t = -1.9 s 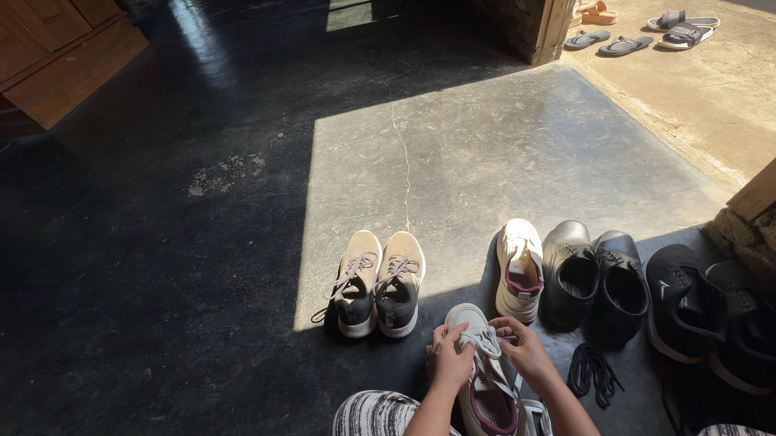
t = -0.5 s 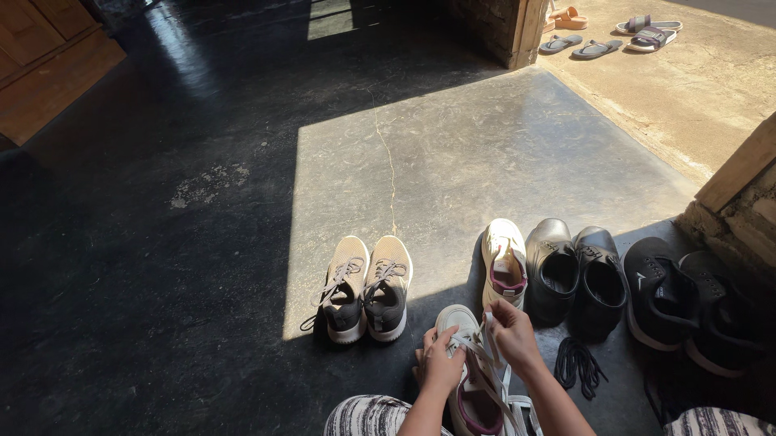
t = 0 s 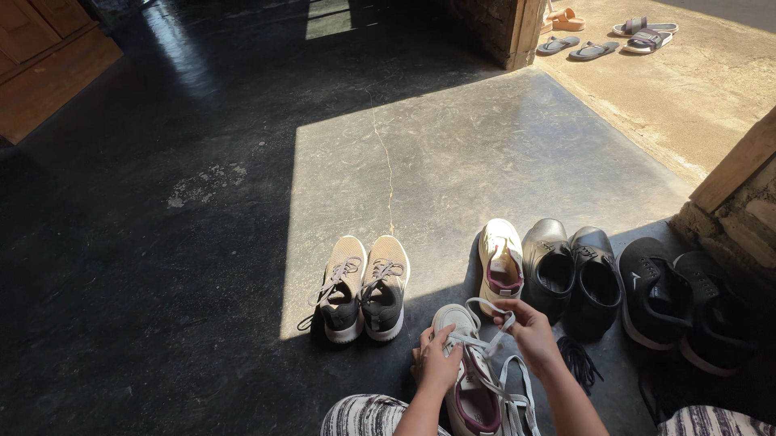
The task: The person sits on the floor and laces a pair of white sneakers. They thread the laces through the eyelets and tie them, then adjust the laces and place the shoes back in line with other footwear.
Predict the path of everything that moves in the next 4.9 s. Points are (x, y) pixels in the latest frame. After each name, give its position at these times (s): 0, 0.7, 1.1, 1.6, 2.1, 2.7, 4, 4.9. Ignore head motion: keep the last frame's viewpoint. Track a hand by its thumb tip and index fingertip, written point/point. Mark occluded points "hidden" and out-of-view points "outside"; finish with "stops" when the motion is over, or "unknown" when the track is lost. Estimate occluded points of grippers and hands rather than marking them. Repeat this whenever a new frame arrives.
white shoelaces: (491, 339) (494, 319) (503, 329) (494, 350) (511, 354) (516, 346) (517, 348) (505, 386)
right hand: (500, 322)/(492, 301) (494, 309)/(488, 293) (507, 299)/(497, 295) (485, 328)/(484, 333) (532, 338)/(521, 316) (455, 335)/(454, 332) (455, 338)/(452, 331) (471, 322)/(466, 300)

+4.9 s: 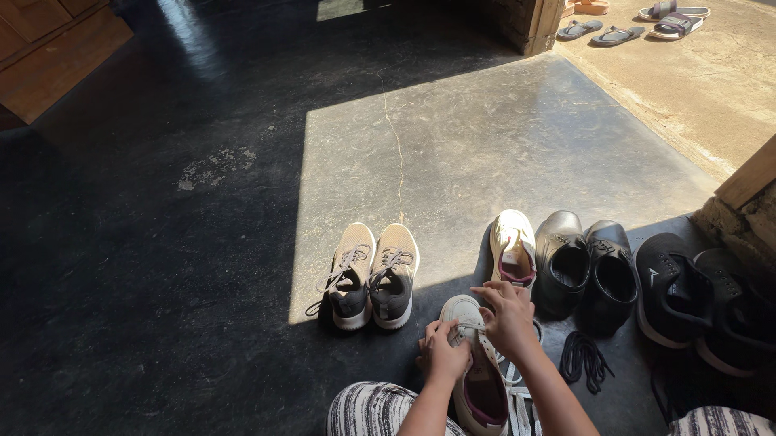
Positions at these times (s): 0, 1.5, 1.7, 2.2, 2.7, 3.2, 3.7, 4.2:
white sneaker with maroon lining: (477, 366) (464, 354) (461, 344) (459, 328) (454, 281) (460, 263) (464, 256) (464, 253)
white shoelaces: (512, 378) (522, 382) (518, 415) (533, 375) stops
left hand: (468, 343)/(456, 324) (455, 369)/(444, 354) (449, 355)/(442, 343) (455, 339)/(441, 323) (452, 297)/(444, 284) (452, 264)/(446, 255) (454, 252)/(449, 251) (454, 247)/(448, 240)
right hand: (480, 313)/(476, 292) (517, 415)/(509, 413) (503, 381)/(505, 377) (464, 324)/(482, 310) (466, 302)/(477, 287) (488, 292)/(520, 281) (494, 278)/(522, 269) (499, 298)/(525, 293)

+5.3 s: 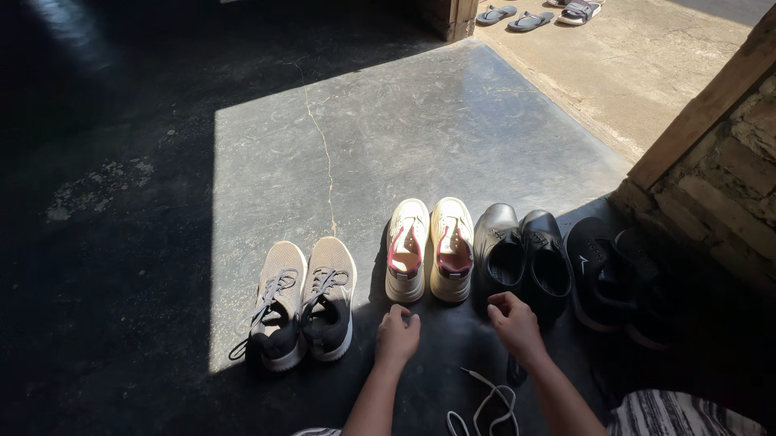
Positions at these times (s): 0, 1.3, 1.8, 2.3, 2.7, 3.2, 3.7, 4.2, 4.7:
white shoelaces: (485, 407) outside (467, 435) outside (456, 428) (439, 418) (437, 408) (444, 424) (445, 429)
left hand: (416, 318)/(405, 315) (376, 403)/(358, 388) (439, 410)/(442, 413) outside/(488, 413) (431, 393)/(432, 389) (391, 354)/(390, 337) (426, 435)/(438, 423) (441, 395)/(438, 393) (468, 413)/(464, 411)
right hand: (490, 305)/(490, 299) (533, 388)/(517, 372) outside/(497, 427) outside (478, 403)/(481, 403) (487, 392)/(487, 401) (478, 404)/(476, 403) (489, 403)/(481, 392) (473, 417)/(474, 407)

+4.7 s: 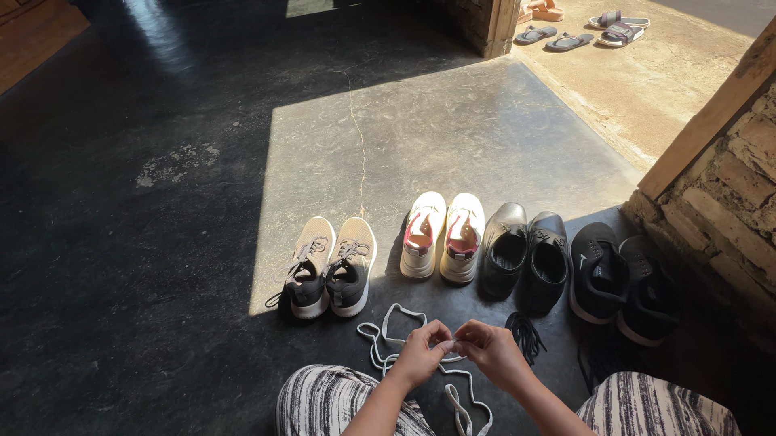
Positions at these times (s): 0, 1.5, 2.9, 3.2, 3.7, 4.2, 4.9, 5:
white shoelaces: (430, 351) (445, 172) (471, 231) (480, 250) (462, 283) (449, 271) (474, 339) (482, 343)
left hand: (452, 344)/(449, 343) (426, 69)/(438, 91) (511, 49)/(494, 101) (532, 120)/(505, 149) (549, 169)/(523, 139) (341, 254)/(346, 276) (502, 368)/(494, 347) (507, 370)/(498, 352)
right hand: (455, 346)/(457, 340) (497, 312)/(491, 311) (479, 313)/(471, 294) (500, 280)/(487, 254) (434, 296)/(432, 272) (518, 266)/(492, 252) (485, 339)/(473, 306) (493, 341)/(479, 310)

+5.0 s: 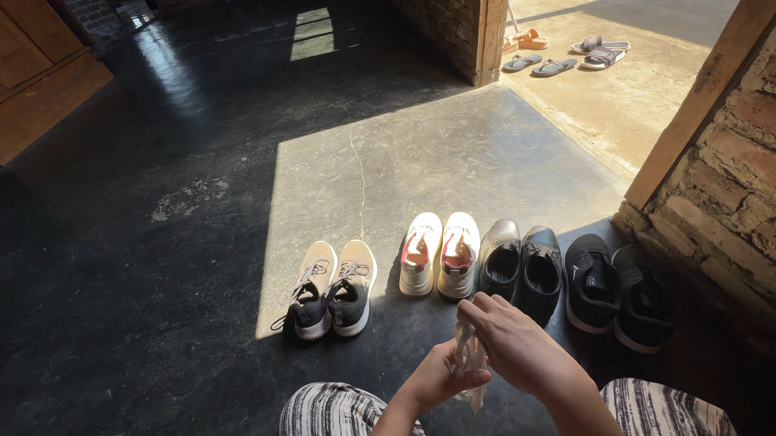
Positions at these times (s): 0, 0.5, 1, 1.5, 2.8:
white shoelaces: (467, 351) (469, 350) (443, 320) (422, 331) (432, 320)
left hand: (492, 376)/(486, 361) (501, 383)/(496, 366) (412, 308)/(430, 301) (432, 319)/(421, 314) (421, 333)/(413, 320)
right hand: (475, 347)/(462, 319) (485, 352)/(461, 330) (474, 328)/(476, 328) (423, 364)/(428, 364) (433, 338)/(443, 326)

